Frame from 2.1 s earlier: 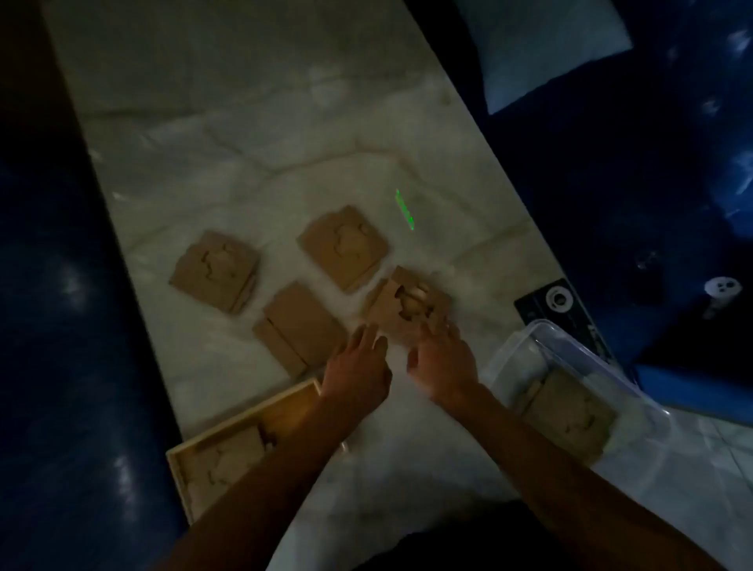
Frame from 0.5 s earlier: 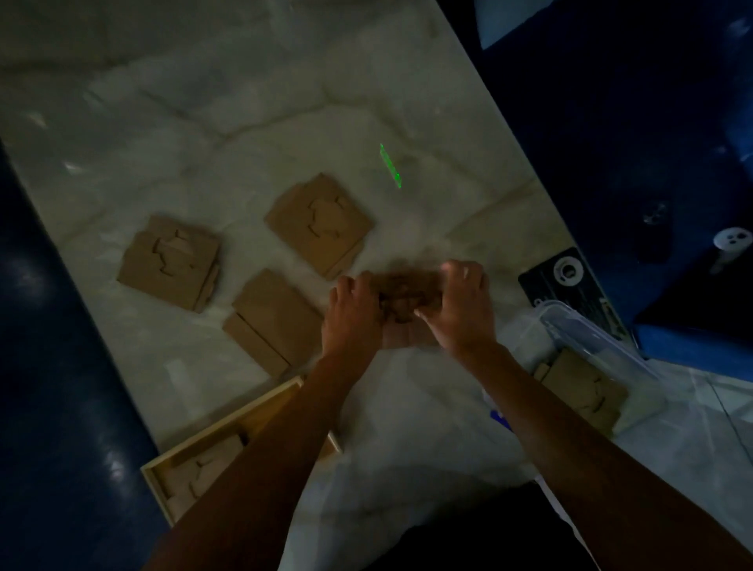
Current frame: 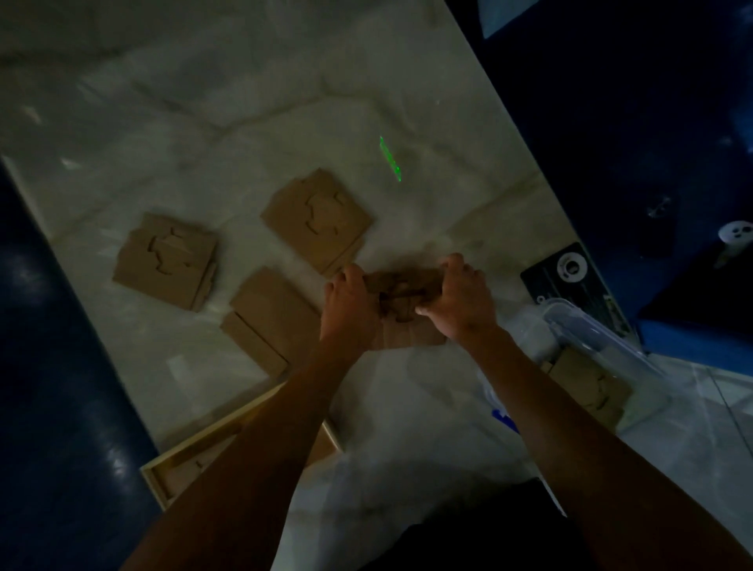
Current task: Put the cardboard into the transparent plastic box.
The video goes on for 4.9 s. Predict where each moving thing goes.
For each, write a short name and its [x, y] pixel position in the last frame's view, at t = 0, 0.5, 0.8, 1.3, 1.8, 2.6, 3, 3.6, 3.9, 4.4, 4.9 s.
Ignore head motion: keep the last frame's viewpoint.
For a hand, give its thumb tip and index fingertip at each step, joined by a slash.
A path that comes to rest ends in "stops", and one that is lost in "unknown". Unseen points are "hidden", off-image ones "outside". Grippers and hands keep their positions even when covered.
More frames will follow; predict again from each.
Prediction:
flat brown cardboard piece: [406, 310] [405, 324] [405, 349] [413, 413] [412, 456] [412, 465] [409, 456] [409, 457] [407, 449] [406, 447] [412, 459]
left hand: [373, 304]/[361, 277] [370, 319]/[362, 309] [377, 344]/[367, 334] [377, 412]/[378, 401] [375, 466]/[373, 457] [385, 480]/[372, 475] [387, 491]/[367, 474] [402, 517]/[388, 470] [411, 527]/[391, 468] [411, 508]/[396, 462] [362, 474]/[361, 462]
right hand: [415, 309]/[444, 270] [420, 309]/[431, 289] [423, 328]/[429, 310] [441, 389]/[438, 355] [438, 440]/[438, 415] [440, 464]/[442, 452] [448, 475]/[458, 434] [448, 504]/[438, 452] [437, 509]/[428, 453] [424, 503]/[423, 464] [381, 449]/[393, 430]

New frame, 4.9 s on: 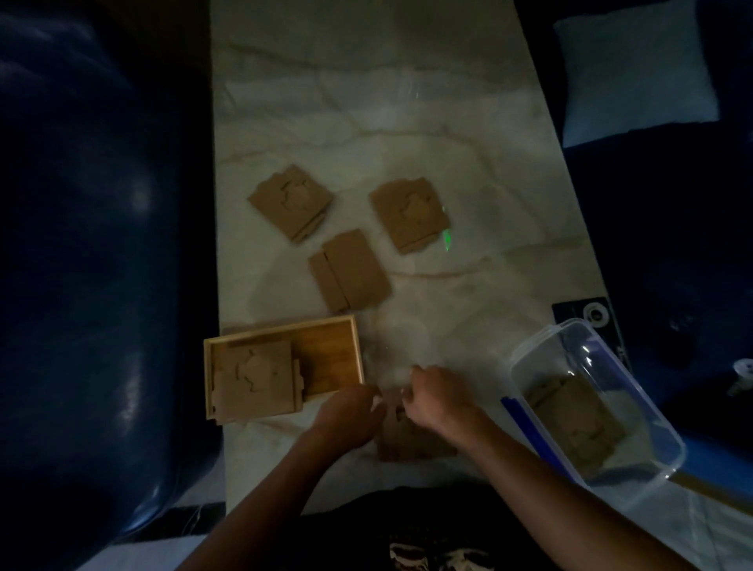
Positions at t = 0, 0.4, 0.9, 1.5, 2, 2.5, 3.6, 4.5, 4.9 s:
flat brown cardboard piece: [349, 272] [349, 272] [343, 266] [342, 265] [356, 273] [379, 297] [388, 393] [396, 420] [407, 437]
left hand: [383, 399]/[381, 398] [336, 318]/[332, 316] [345, 306]/[325, 254] [349, 309]/[334, 260] [377, 313]/[352, 266] [362, 336]/[362, 292] [365, 412]/[360, 396] [377, 419]/[376, 399] [413, 463]/[394, 381]
right hand: [405, 387]/[416, 382] [379, 331]/[389, 326] [359, 306]/[353, 269] [352, 307]/[351, 268] [370, 323]/[361, 271] [400, 336]/[379, 293] [421, 393]/[421, 392] [392, 485]/[389, 392] [402, 498]/[393, 404]

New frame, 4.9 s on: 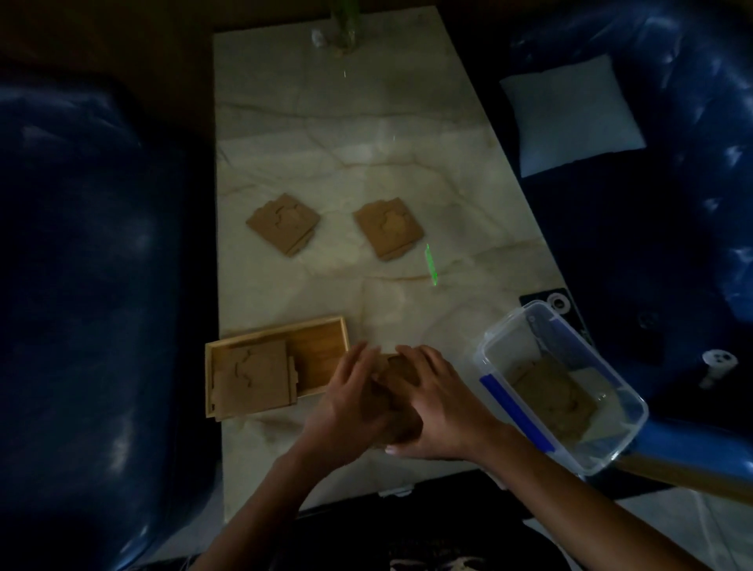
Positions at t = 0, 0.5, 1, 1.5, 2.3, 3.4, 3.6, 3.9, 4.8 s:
flat brown cardboard piece: [392, 398] [406, 415] [407, 420] [401, 423] [404, 411] [403, 407] [403, 407] [404, 407] [405, 417]
left hand: [397, 418]/[377, 348] [405, 473]/[397, 373] [401, 472]/[395, 387] [399, 464]/[389, 393] [397, 450]/[390, 385] [391, 453]/[402, 400] [401, 441]/[400, 396] [381, 433]/[398, 396] [384, 339]/[383, 336]
right hand: [388, 448]/[377, 366] [396, 465]/[397, 376] [414, 466]/[416, 407] [415, 465]/[418, 407] [414, 447]/[416, 395] [413, 444]/[416, 399] [416, 438]/[415, 401] [415, 439]/[413, 399] [393, 354]/[400, 341]

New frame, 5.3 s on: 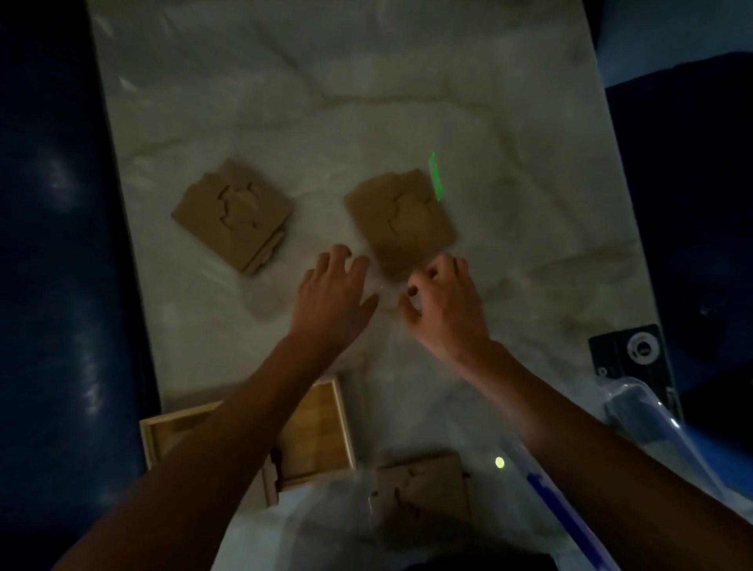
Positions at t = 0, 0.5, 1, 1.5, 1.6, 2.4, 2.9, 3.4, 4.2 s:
flat brown cardboard piece: [400, 223] [404, 223] [403, 236] [404, 249] [401, 254] [400, 300] [423, 390] [426, 475] [413, 549]
left hand: [375, 299]/[362, 262] [376, 232]/[371, 183] [381, 211]/[360, 188] [378, 225]/[363, 222] [373, 233]/[361, 232] [369, 283]/[368, 292] [381, 389]/[387, 398] [382, 478]/[394, 477] [371, 531]/[384, 535]
right hand: [406, 298]/[417, 297] [383, 283]/[408, 243] [395, 292]/[413, 246] [399, 303]/[417, 254] [402, 306]/[418, 257] [416, 332]/[434, 286] [462, 364]/[464, 355] [466, 433]/[466, 433] outside/[438, 520]

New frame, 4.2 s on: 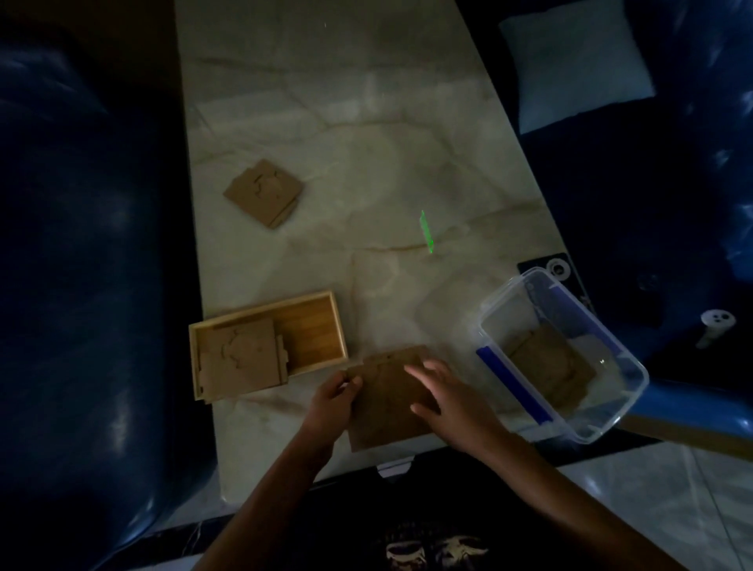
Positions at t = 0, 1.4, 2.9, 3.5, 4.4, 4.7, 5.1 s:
flat brown cardboard piece: [391, 398] [397, 386] [398, 384] [398, 380] [408, 393] stops
left hand: [358, 379]/[367, 384] [395, 422]/[372, 358] [385, 418]/[389, 369] [385, 409]/[396, 366] [296, 263]/[292, 257] [270, 234]/[252, 205] [272, 225]/[257, 161]
right hand: [410, 407]/[405, 361] [423, 423]/[407, 370] [419, 411]/[408, 377] [415, 426]/[409, 389] [322, 272]/[330, 269] [303, 235]/[309, 231] [301, 226]/[305, 217]

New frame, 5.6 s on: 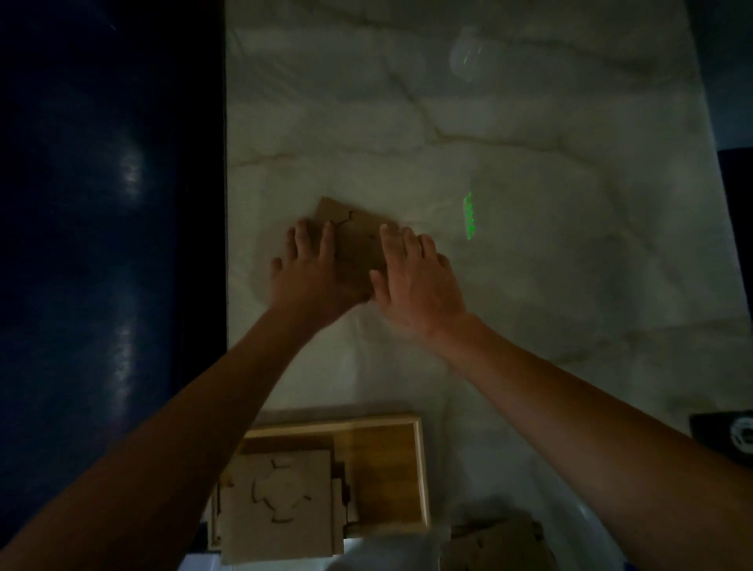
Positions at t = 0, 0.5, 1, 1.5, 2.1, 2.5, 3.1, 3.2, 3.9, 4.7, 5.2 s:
flat brown cardboard piece: [351, 247] [362, 270] [367, 273] [385, 306] [406, 339] [453, 428] [488, 554] outside outside [493, 570] outside
left hand: [374, 291]/[326, 221] [372, 316]/[348, 236] [366, 319]/[345, 239] [369, 350]/[357, 258] [407, 386]/[390, 289] [455, 529]/[446, 394] outside/[474, 522] outside/[477, 534] outside outside outside/[473, 559]
right hand: [374, 271]/[390, 228] [384, 298]/[392, 255] [388, 308]/[403, 256] [399, 301]/[423, 279] [442, 327]/[451, 293] [489, 412]/[497, 371] [517, 558]/[529, 490] outside/[526, 524] outside outside/[518, 549] outside/[512, 541]

